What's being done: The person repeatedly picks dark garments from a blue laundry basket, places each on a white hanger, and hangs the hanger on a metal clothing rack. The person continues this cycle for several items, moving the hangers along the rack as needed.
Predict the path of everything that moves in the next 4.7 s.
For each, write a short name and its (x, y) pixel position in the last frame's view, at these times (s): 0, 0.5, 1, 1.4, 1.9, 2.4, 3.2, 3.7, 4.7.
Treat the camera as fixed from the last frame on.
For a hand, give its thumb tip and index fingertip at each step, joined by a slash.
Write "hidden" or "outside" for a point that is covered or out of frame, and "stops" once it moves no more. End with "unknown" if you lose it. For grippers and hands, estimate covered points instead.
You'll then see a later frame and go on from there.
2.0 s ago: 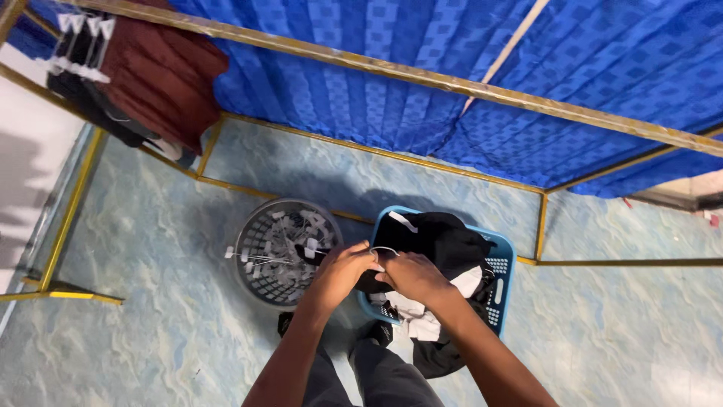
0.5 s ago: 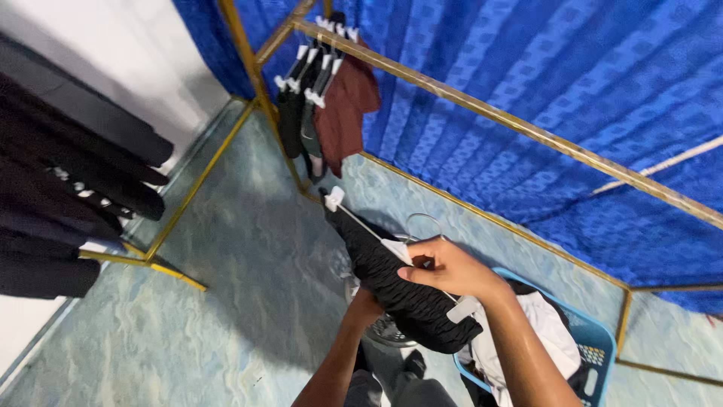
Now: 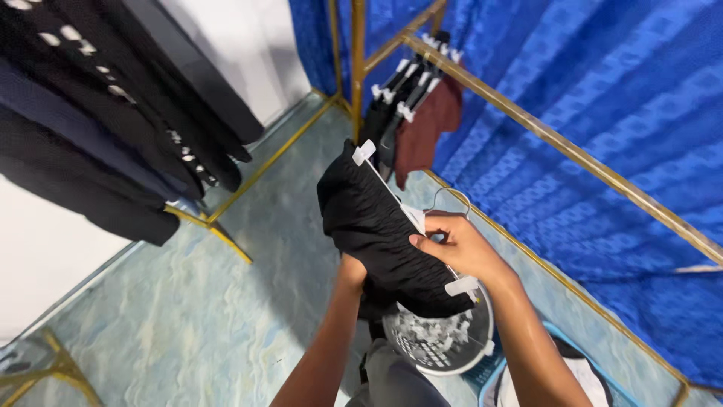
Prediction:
black garment with elastic waistband: (378, 243) (335, 190) (301, 139) (244, 84) (194, 26) outside outside outside outside
white clip hanger: (415, 219) (354, 138) (261, 44) outside outside outside outside outside outside
left hand: (379, 238)/(372, 218) (326, 209)/(324, 201) (299, 170)/(277, 153) (210, 150)/(215, 131) outside outside outside outside outside
right hand: (412, 242)/(407, 237) (363, 144)/(365, 136) (268, 41)/(269, 40) outside outside outside outside outside outside

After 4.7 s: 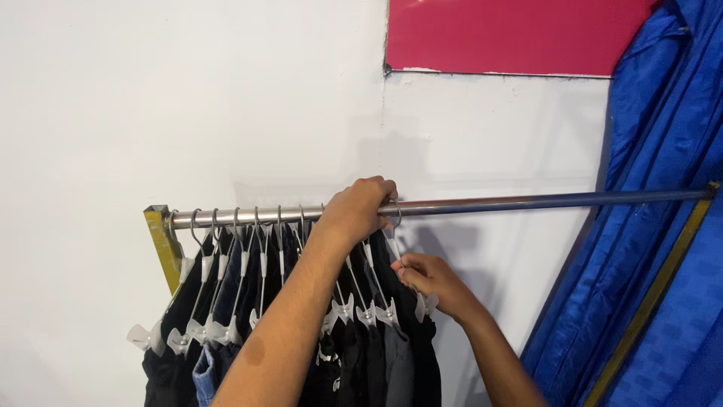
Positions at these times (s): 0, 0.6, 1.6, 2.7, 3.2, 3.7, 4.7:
black garment with elastic waistband: (421, 356) (422, 378) (422, 379) outside stops
left hand: (391, 229)/(393, 201) (399, 223)/(391, 203) (384, 227)/(394, 199) (413, 309)/(414, 265) outside outside unknown
right hand: (399, 271)/(394, 277) (414, 300)/(406, 271) (401, 282)/(398, 270) (412, 264)/(419, 250) outside outside unknown

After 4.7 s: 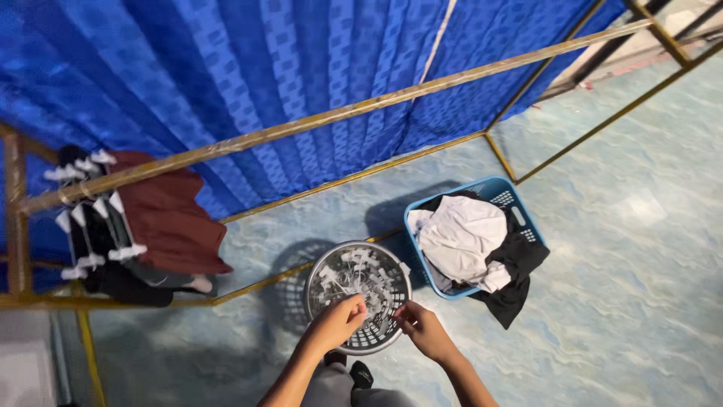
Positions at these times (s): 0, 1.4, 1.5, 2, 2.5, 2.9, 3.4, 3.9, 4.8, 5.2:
white clip hanger: hidden hidden hidden hidden hidden hidden hidden (376, 318) (359, 324) (361, 328)
left hand: (364, 317)/(361, 314) (404, 354)/(404, 352) (394, 350)/(393, 352) (344, 320)/(329, 321) (362, 326)/(355, 326) (372, 331)/(371, 337) (368, 335)/(365, 334) (357, 346)/(359, 342) (352, 338)/(353, 332) (355, 351)/(356, 340)
right hand: (400, 318)/(399, 316) (428, 326)/(416, 318) (416, 330)/(403, 319) (362, 327)/(346, 310) (363, 319)/(360, 318) (382, 313)/(374, 302) (397, 305)/(386, 301) (391, 307)/(383, 309) (371, 314)/(364, 315) (366, 324)/(362, 321)

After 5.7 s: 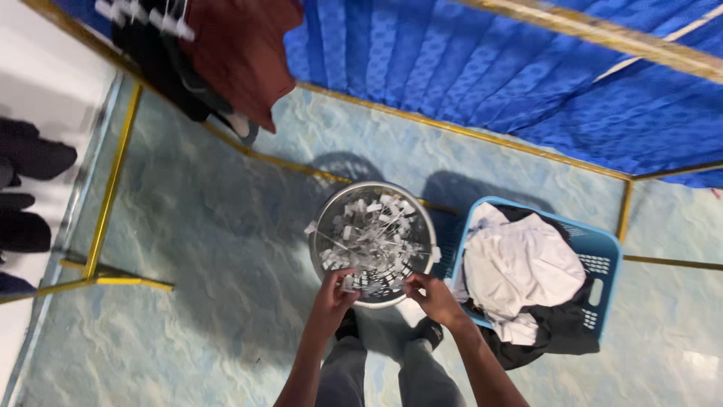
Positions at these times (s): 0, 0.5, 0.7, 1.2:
white clip hanger: (382, 283) (471, 307) (504, 314) (523, 313)
left hand: (358, 293)/(355, 273) (430, 305)/(428, 296) (462, 311)/(455, 296) (513, 305)/(511, 307)
right hand: (406, 292)/(406, 286) (493, 314)/(498, 308) (530, 322)/(535, 320) (581, 323)/(574, 315)

